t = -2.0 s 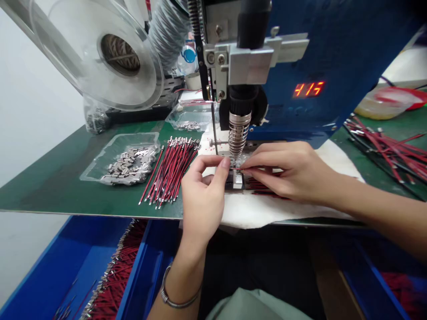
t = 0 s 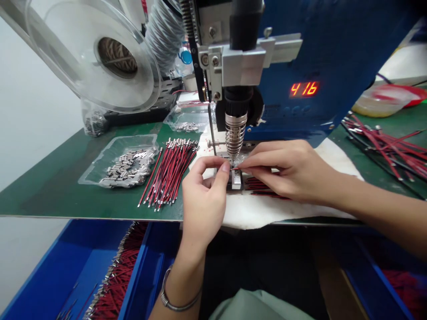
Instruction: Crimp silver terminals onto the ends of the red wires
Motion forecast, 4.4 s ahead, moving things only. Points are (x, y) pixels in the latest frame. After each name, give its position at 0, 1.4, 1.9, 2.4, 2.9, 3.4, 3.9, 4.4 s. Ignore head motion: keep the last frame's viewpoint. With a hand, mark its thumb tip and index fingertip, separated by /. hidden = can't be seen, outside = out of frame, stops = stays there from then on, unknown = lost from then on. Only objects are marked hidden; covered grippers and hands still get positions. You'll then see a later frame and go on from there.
right hand: (248, 167)/(235, 175) (244, 164)/(240, 170) (243, 165)/(240, 170) (240, 166)/(241, 173) (240, 165)/(242, 172) (240, 167)/(243, 174) stops

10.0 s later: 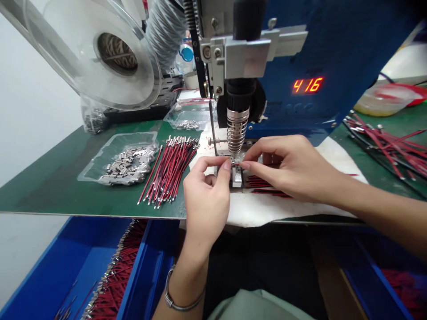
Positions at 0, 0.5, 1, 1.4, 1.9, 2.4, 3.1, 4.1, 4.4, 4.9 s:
right hand: (243, 164)/(245, 171) (240, 163)/(242, 170) (238, 162)/(243, 171) (238, 162)/(242, 171) (234, 162)/(244, 172) (236, 163)/(242, 171) (232, 161)/(243, 171) (236, 162)/(243, 170) (234, 162)/(242, 170) (246, 161)/(244, 168)

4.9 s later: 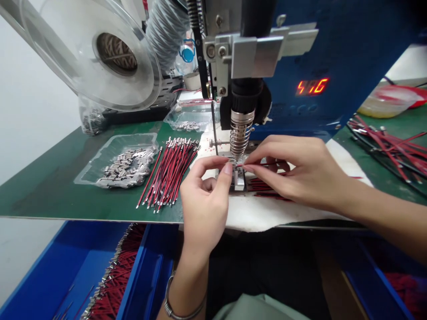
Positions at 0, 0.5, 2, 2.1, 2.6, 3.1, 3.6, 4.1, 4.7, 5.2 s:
left hand: (231, 164)/(228, 165) (234, 164)/(231, 168) (231, 166)/(230, 169) (231, 166)/(231, 168) (231, 167)/(231, 170) (233, 167)/(232, 169) (233, 166)/(231, 168) (228, 167)/(229, 165) (228, 167)/(230, 167) (218, 152)/(224, 189)

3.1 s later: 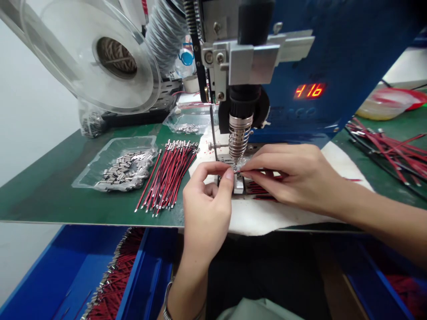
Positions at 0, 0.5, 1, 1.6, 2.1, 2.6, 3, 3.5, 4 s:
left hand: (232, 170)/(231, 172) (233, 169)/(230, 171) (227, 170)/(228, 168) (228, 171)/(229, 170) (217, 156)/(223, 192) (221, 157)/(223, 194) (222, 158)/(223, 194) (221, 161)/(223, 192) (223, 161)/(224, 189)

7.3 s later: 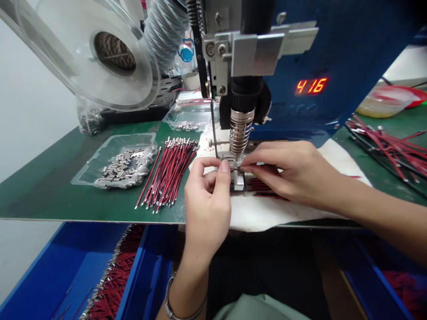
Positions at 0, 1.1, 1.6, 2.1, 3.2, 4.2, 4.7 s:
left hand: (232, 158)/(222, 171) (225, 157)/(220, 175) (224, 155)/(220, 193) (226, 154)/(220, 193) (226, 154)/(220, 193) (226, 155)/(222, 192) (220, 159)/(222, 194)
right hand: (248, 167)/(240, 174) (250, 166)/(242, 172) (250, 166)/(242, 174) (249, 167)/(239, 173) (251, 167)/(243, 175) (257, 167)/(247, 180) (258, 170)/(254, 180)

